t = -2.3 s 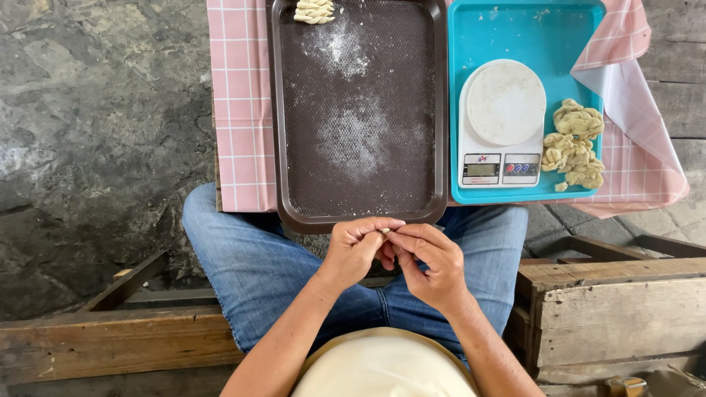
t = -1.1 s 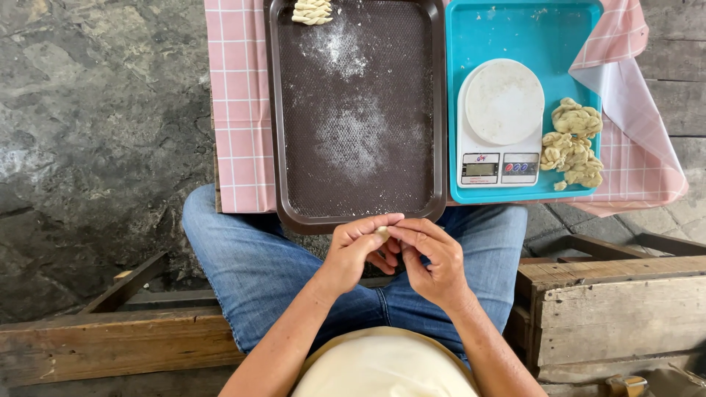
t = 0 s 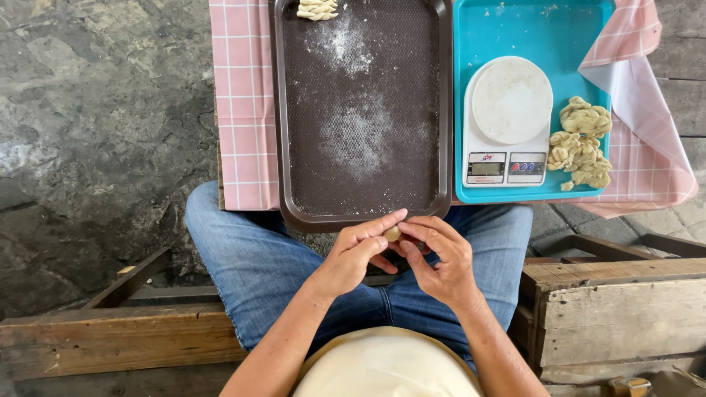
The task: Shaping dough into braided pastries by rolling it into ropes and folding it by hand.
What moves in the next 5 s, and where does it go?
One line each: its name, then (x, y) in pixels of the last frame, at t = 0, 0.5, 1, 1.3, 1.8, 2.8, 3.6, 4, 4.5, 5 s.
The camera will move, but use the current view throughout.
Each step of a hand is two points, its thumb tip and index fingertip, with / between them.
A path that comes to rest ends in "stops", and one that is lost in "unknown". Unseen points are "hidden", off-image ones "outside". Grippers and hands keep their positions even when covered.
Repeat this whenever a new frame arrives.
right hand: (403, 238)/(398, 226) (394, 245)/(393, 232) (402, 241)/(395, 232) (401, 240)/(394, 231) (397, 242)/(390, 231) (388, 246)/(394, 234) (396, 244)/(391, 232) (405, 241)/(394, 231) (401, 240)/(397, 229) (388, 247)/(386, 233)

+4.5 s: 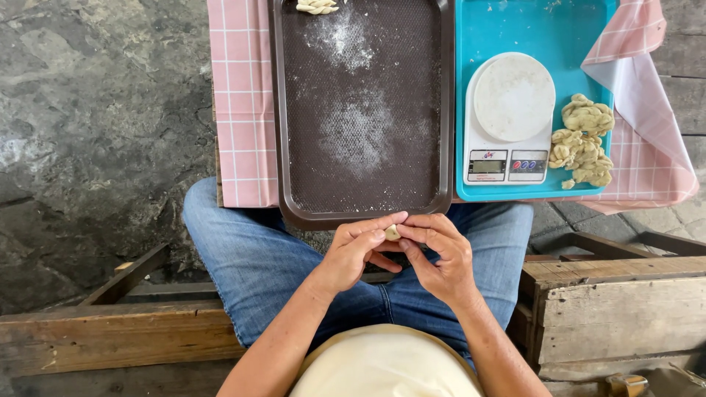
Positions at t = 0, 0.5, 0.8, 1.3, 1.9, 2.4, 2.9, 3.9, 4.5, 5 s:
right hand: (402, 238)/(398, 227) (388, 245)/(387, 231) (397, 236)/(400, 228) (392, 243)/(390, 236) (397, 236)/(392, 232) (398, 240)/(391, 232) (403, 236)/(399, 227) (394, 243)/(392, 233) stops

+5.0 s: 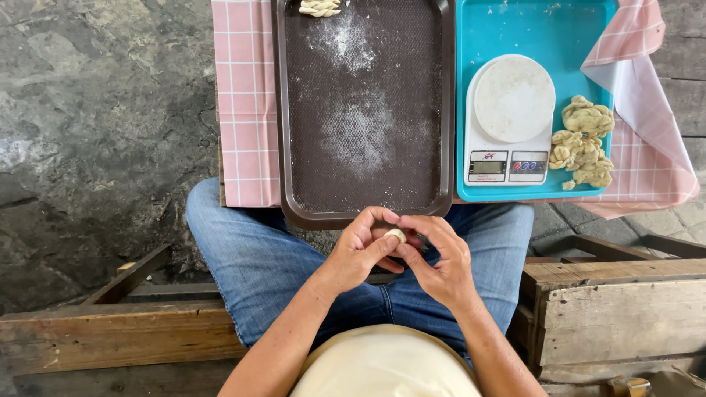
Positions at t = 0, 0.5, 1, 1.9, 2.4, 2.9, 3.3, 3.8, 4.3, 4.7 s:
small piece of pale dough: (395, 236) (398, 236) (399, 231) (402, 232) (401, 237) (405, 237) (398, 231) (404, 231) (397, 242) (380, 259)
left hand: (396, 238)/(400, 216) (398, 238)/(400, 233) (404, 238)/(402, 222) (398, 236)/(406, 234) (392, 239)/(394, 235) (399, 240)/(399, 235) (397, 235)/(394, 225) (400, 236)/(399, 228) (370, 214)/(388, 203) (360, 200)/(393, 175)
right hand: (400, 240)/(403, 224) (404, 242)/(405, 231) (410, 230)/(403, 226) (406, 231)/(404, 227) (408, 236)/(404, 228) (405, 241)/(404, 233) (408, 234)/(399, 227) (411, 233)/(404, 217) (396, 248)/(393, 230) (374, 266)/(380, 253)

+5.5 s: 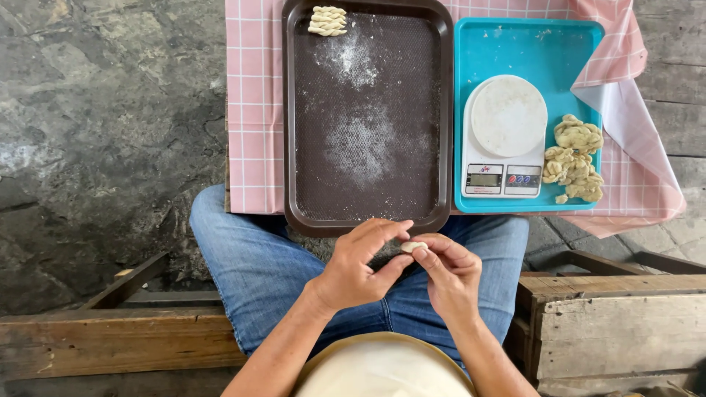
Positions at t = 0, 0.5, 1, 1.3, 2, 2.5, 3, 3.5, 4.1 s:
right hand: (418, 250)/(416, 242) (408, 250)/(410, 247) (412, 247)/(409, 243) (408, 249)/(409, 241) (408, 257)/(406, 241) (405, 252)/(405, 246) (416, 248)/(418, 238) (412, 249)/(399, 245) (407, 246)/(404, 239)

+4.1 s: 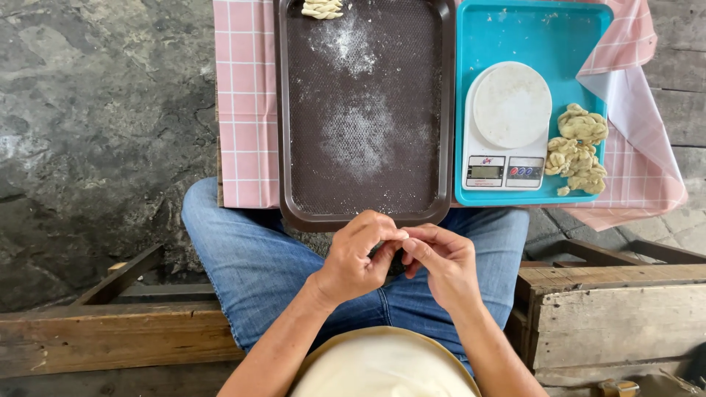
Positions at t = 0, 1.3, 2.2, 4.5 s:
left hand: (402, 239)/(404, 236) (398, 243)/(397, 238) (402, 245)/(399, 238) (425, 245)/(422, 127)
right hand: (407, 243)/(403, 235) (406, 244)/(401, 237) (408, 244)/(407, 235) (505, 306)/(473, 183)

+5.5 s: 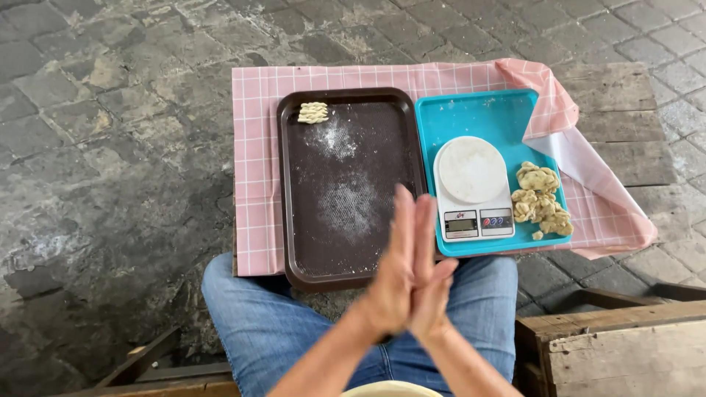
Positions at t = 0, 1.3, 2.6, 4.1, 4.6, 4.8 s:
small piece of pale dough: hidden hidden (362, 254) (378, 267) stops
left hand: (400, 265)/(402, 199) (327, 234)/(387, 210) (312, 222)/(372, 200) (377, 272)/(374, 263) (377, 274)/(376, 264) (375, 274)/(374, 269)
right hand: (456, 268)/(430, 205) (351, 290)/(346, 203) (402, 236)/(394, 209) (381, 270)/(381, 265) (380, 273)/(380, 267) (381, 276)/(380, 270)

